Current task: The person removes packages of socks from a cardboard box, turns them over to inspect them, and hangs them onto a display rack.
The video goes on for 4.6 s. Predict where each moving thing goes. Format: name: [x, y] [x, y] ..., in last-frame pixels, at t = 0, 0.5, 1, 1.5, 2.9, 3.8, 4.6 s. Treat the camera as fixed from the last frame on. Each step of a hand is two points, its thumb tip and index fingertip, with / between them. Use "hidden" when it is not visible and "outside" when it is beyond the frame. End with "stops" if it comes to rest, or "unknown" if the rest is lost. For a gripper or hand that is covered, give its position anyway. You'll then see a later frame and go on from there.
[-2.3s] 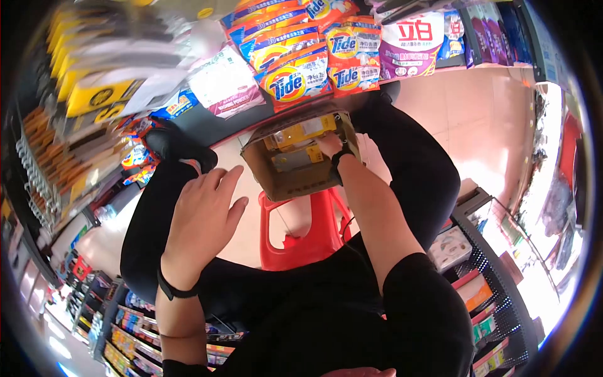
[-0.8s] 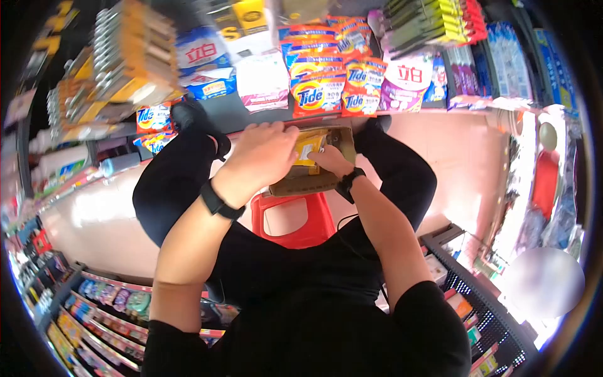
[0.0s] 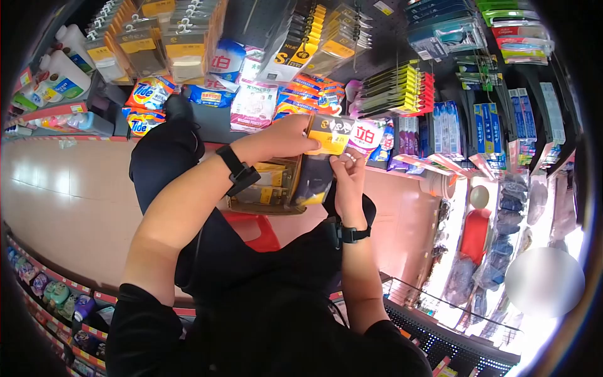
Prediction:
dark gray socks in yellow package: [320, 160] [314, 163] [306, 163] [329, 141] [335, 101] [331, 107] [306, 111]
left hand: [319, 147]/[324, 131] [320, 109]/[321, 109] [323, 107]/[325, 106] [324, 128]/[324, 125] [318, 119]/[316, 109] [303, 138]/[305, 121] [291, 118]/[287, 104]
right hand: [336, 156]/[343, 147] [325, 167]/[324, 161] [312, 170]/[310, 163] [340, 141]/[335, 133] [350, 103]/[341, 98] [334, 124]/[329, 115] [309, 130]/[307, 112]

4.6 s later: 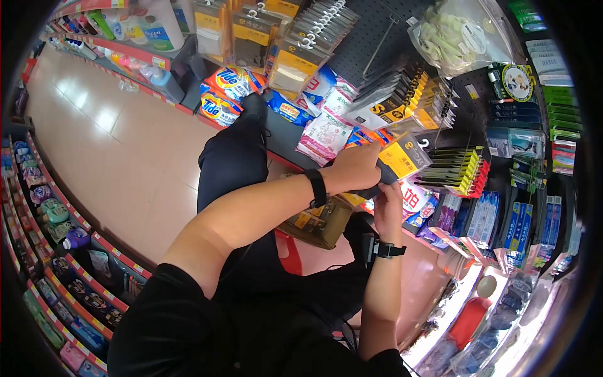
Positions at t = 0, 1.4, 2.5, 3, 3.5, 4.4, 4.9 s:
dark gray socks in yellow package: [387, 170] [298, 97] [260, 49] [255, 34] [258, 39] stops
left hand: [372, 170]/[372, 155] [281, 78]/[277, 65] [251, 56]/[229, 44] [260, 54]/[247, 44] [304, 80]/[305, 71] [343, 174]/[345, 163] [348, 181]/[353, 171]
right hand: [381, 185]/[384, 168] [297, 114]/[295, 110] [252, 68]/[249, 68] [251, 46]/[251, 53] [286, 155]/[284, 158] [299, 224]/[297, 226] [299, 222]/[299, 225]

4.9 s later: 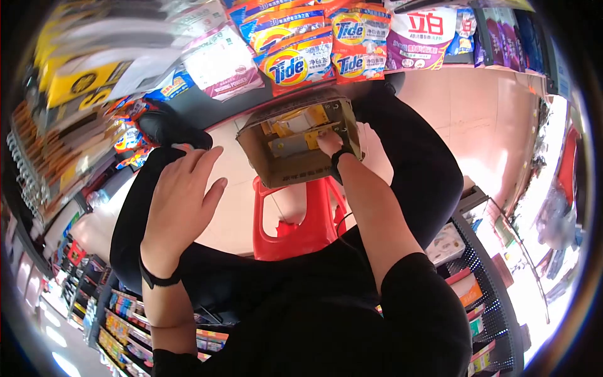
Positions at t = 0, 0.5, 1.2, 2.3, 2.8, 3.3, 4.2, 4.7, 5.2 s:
light gray socks in yellow package: [296, 143] [292, 146] [290, 165] [201, 278] [208, 317] [200, 300] [161, 283] [88, 239] [80, 224]
left hand: [220, 183]/[219, 150] [227, 166]/[226, 139] [206, 204]/[199, 175] [164, 259]/[166, 244] [122, 275]/[131, 256] [123, 265]/[124, 242] [84, 256]/[82, 242] [59, 240]/[54, 229] [70, 241]/[61, 230]
right hand: [317, 137]/[321, 137] [320, 133]/[322, 118] [294, 158]/[298, 157] [227, 256]/[213, 230] [223, 279]/[204, 271] [230, 276]/[224, 244] [193, 253]/[185, 232] [102, 244]/[97, 227] [83, 236]/[82, 223]

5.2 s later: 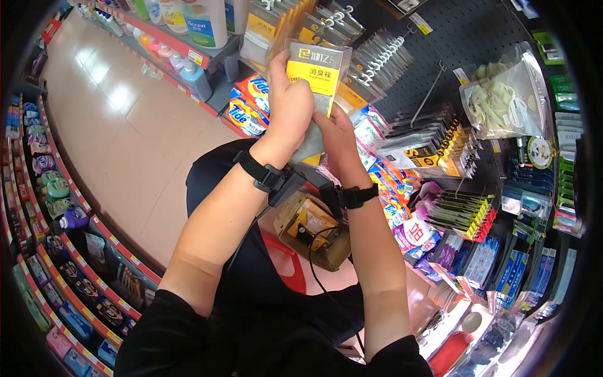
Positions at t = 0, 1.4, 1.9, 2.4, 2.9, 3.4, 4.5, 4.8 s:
light gray socks in yellow package: [311, 99] [375, 208] [426, 237] [431, 231] [440, 208] [435, 182] stops
left hand: [301, 80]/[287, 53] [382, 173]/[386, 171] [417, 219]/[420, 218] [421, 218]/[424, 215] [417, 215]/[419, 200] [415, 216]/[419, 200] [376, 220]/[379, 209] [371, 218]/[379, 208]
right hand: [314, 109]/[309, 101] [363, 211]/[361, 206] [418, 238]/[420, 229] [423, 230]/[423, 226] [432, 208]/[430, 206] [431, 189]/[421, 190] [301, 250]/[300, 251] [312, 238]/[311, 237]

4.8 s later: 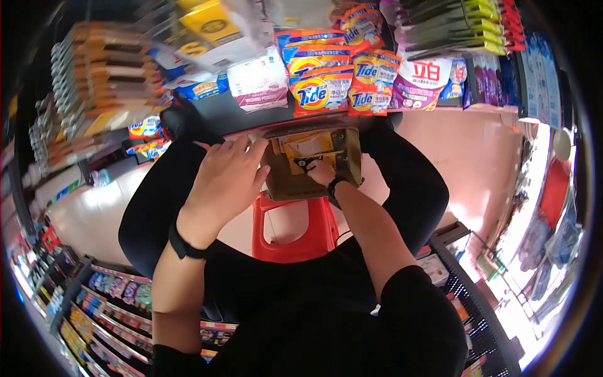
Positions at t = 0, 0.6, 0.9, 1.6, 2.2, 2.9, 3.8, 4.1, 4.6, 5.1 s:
black socks in yellow package: [307, 164] [313, 165] [311, 166] [311, 170] [277, 200] [318, 246] [272, 221] [270, 216] [265, 218] [257, 210]
left hand: [262, 169]/[264, 143] [276, 164]/[277, 139] [278, 161]/[278, 137] [270, 171]/[271, 146] [275, 197]/[265, 182] [278, 227]/[288, 210] [226, 191]/[230, 180] [236, 174]/[237, 165] [220, 186]/[228, 177] [206, 178]/[210, 168]
right hand: [307, 172]/[307, 169] [331, 160]/[336, 148] [330, 159]/[332, 157] [321, 159]/[319, 155] [292, 208]/[290, 199] [312, 207]/[298, 204] [275, 232]/[268, 213] [271, 236]/[266, 213] [266, 221]/[259, 196] [258, 207]/[250, 185]

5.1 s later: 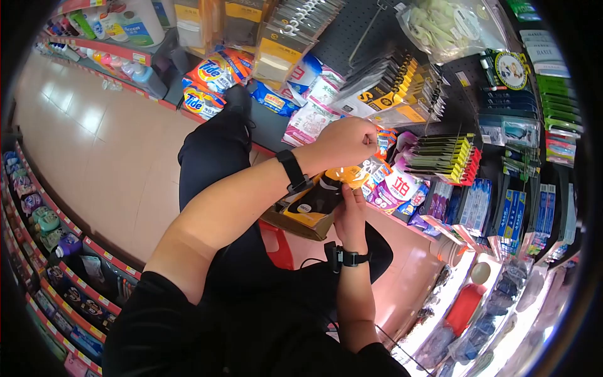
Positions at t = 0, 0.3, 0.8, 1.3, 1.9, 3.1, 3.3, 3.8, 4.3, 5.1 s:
black socks in yellow package: [330, 190] [336, 176] [318, 127] [256, 68] [239, 51] [239, 28] [239, 28] hidden hidden hidden
left hand: [374, 149]/[369, 147] [369, 129]/[364, 128] [326, 70]/[312, 52] [250, 37]/[217, 18] [236, 41]/[208, 25] [295, 120]/[292, 102] [313, 142]/[311, 128] [333, 154]/[335, 141] [339, 166]/[342, 155] [334, 172]/[335, 161]
right hand: [344, 185]/[344, 172] [345, 175]/[345, 162] [318, 130]/[316, 117] [251, 67]/[250, 60] [236, 50]/[233, 48] [292, 206]/[295, 208] [302, 221]/[303, 226] [282, 219]/[281, 221] [295, 208]/[292, 211] [309, 199]/[312, 196]

